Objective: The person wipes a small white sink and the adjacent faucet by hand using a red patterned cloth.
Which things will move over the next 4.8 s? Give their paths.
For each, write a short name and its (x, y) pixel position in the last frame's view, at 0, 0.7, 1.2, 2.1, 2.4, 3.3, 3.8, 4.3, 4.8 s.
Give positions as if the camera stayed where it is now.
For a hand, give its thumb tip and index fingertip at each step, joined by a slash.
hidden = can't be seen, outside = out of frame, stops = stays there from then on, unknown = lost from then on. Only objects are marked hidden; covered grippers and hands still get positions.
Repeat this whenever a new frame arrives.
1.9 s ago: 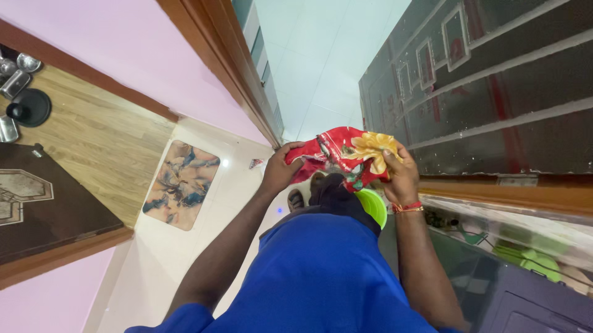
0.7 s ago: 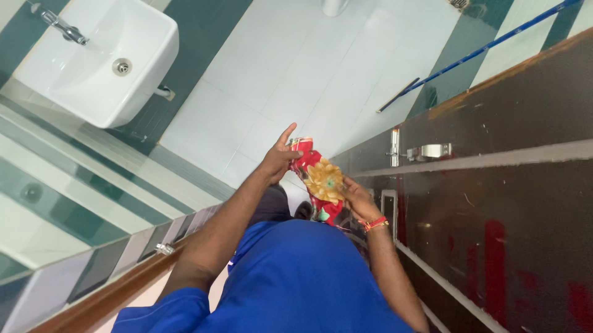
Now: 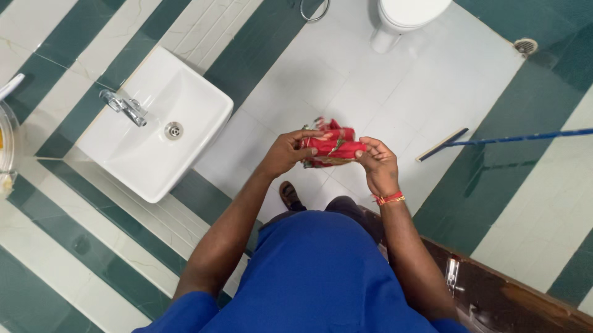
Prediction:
red floral cloth: (332, 147) (308, 141) (306, 88) (333, 71) (365, 56) outside outside outside outside
left hand: (315, 150)/(322, 134) (302, 129)/(312, 124) (315, 70)/(314, 72) (337, 60)/(335, 61) (365, 35)/(375, 13) outside outside outside outside
right hand: (359, 152)/(360, 139) (313, 162)/(317, 158) (314, 113)/(317, 114) (349, 77)/(346, 71) (364, 67)/(373, 71) outside outside outside outside

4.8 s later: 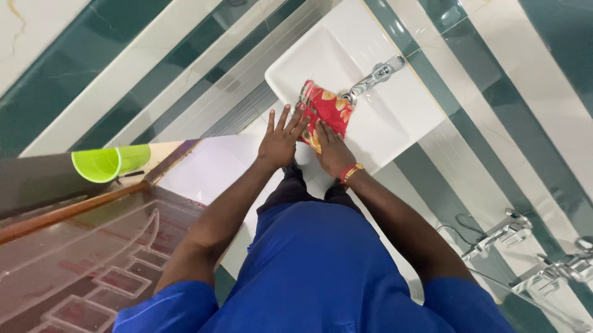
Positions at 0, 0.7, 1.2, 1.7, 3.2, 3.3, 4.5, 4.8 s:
red floral cloth: (323, 111) (312, 103) (293, 63) (306, 109) (300, 108) (303, 114) (286, 78) (304, 114)
left hand: (292, 142)/(306, 117) (306, 144)/(311, 116) (278, 93)/(285, 68) (302, 151)/(306, 120) (298, 138)/(293, 112) (300, 145)/(295, 117) (282, 121)/(278, 87) (296, 147)/(294, 117)
right hand: (315, 153)/(320, 122) (306, 152)/(313, 123) (281, 110)/(289, 81) (311, 157)/(313, 133) (308, 154)/(306, 126) (310, 157)/(312, 128) (292, 124)/(294, 94) (312, 157)/(314, 126)

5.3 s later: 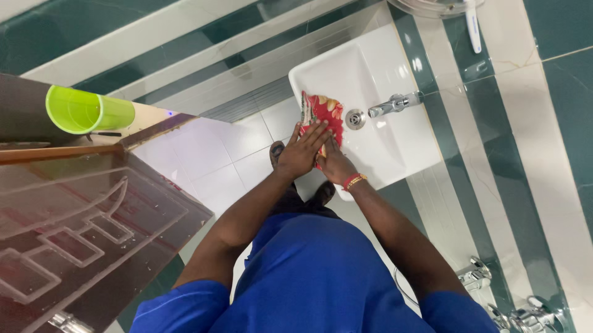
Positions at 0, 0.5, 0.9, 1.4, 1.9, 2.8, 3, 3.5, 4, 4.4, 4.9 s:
red floral cloth: (322, 117) (318, 97) (311, 134) (309, 126) (300, 83) (316, 149) (310, 137) (299, 88) (302, 134) (304, 133) (290, 82)
left hand: (315, 153)/(329, 129) (311, 130)/(315, 102) (313, 173)/(312, 142) (310, 172)/(309, 137) (293, 120)/(292, 87) (313, 179)/(323, 157) (309, 161)/(318, 146) (295, 122)/(303, 100) (305, 172)/(305, 136) (318, 152)/(290, 131) (292, 95)/(271, 72)
right hand: (318, 156)/(329, 132) (310, 130)/(319, 105) (313, 172)/(320, 146) (309, 164)/(315, 137) (294, 118)/(300, 88) (322, 188)/(322, 166) (306, 184)/(316, 151) (289, 136)/(302, 102) (311, 178)/(313, 149) (307, 180)/(312, 142) (289, 127)/(296, 94)

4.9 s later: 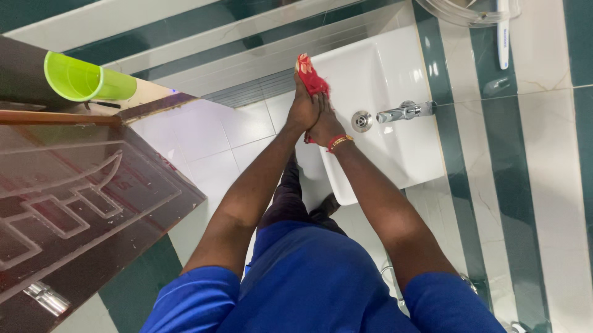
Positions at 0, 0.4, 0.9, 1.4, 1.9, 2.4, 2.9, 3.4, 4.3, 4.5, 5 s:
red floral cloth: (312, 80) (314, 110) (323, 143) (327, 91) (337, 137) (318, 138) (311, 75) (316, 126) (313, 79) (313, 76) (319, 135)
left hand: (314, 94)/(294, 69) (325, 136)/(325, 118) (326, 158)/(326, 148) (333, 106)/(330, 92) (335, 157)/(335, 136) (321, 161)/(319, 135) (312, 98)/(307, 69) (320, 148)/(318, 121) (313, 102)/(322, 87) (313, 99)/(321, 80) (315, 161)/(327, 138)
right hand: (305, 126)/(317, 93) (313, 159)/(327, 130) (330, 180)/(330, 158) (324, 132)/(335, 105) (345, 172)/(343, 155) (319, 168)/(324, 146) (307, 114)/(317, 86) (315, 160)/(325, 137) (306, 118)/(320, 96) (307, 116)/(319, 93) (319, 171)/(327, 146)

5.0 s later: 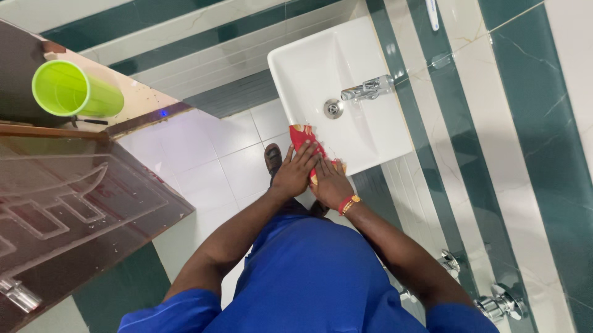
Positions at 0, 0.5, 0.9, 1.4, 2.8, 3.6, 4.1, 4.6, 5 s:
red floral cloth: (309, 150) (304, 135) (298, 93) (300, 137) (297, 115) (314, 159) (315, 165) (325, 185) (332, 166)
left hand: (308, 175)/(318, 153) (304, 157)/(317, 138) (303, 111)/(308, 93) (303, 155)/(310, 135) (295, 129)/(306, 109) (317, 189)/(310, 155) (311, 193)/(312, 161) (321, 207)/(321, 187) (329, 189)/(330, 166)
right hand: (312, 185)/(318, 160) (306, 174)/(315, 145) (296, 130)/(309, 100) (302, 170)/(311, 140) (295, 151)/(307, 122) (334, 177)/(321, 154) (308, 190)/(313, 169) (323, 208)/(326, 194) (331, 199)/(335, 173)

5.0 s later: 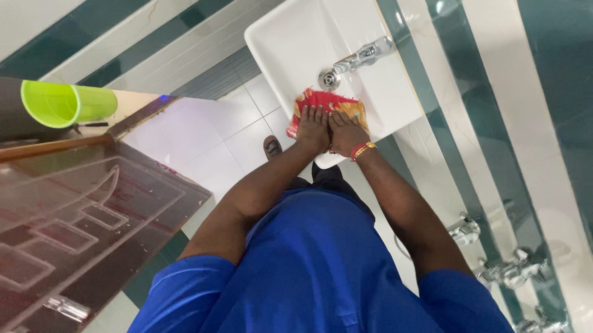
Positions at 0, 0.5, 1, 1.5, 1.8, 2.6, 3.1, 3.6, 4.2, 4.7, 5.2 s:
red floral cloth: (327, 108) (314, 88) (327, 96) (320, 81) (310, 67) (329, 94) (325, 86) (307, 51) (325, 93) (327, 102) (298, 54)
left hand: (327, 133)/(325, 110) (320, 110)/(314, 86) (330, 111)/(324, 97) (326, 104)/(315, 87) (311, 88)/(306, 66) (332, 112)/(324, 96) (330, 113)/(321, 92) (314, 78)/(305, 51) (335, 120)/(321, 98) (333, 130)/(324, 104) (304, 73)/(295, 51)
right hand: (330, 142)/(331, 115) (328, 111)/(323, 87) (337, 113)/(333, 100) (331, 111)/(324, 91) (320, 99)/(312, 69) (343, 113)/(336, 101) (336, 109)/(329, 94) (322, 79)/(313, 53) (337, 117)/(330, 99) (334, 125)/(328, 109) (304, 79)/(298, 60)

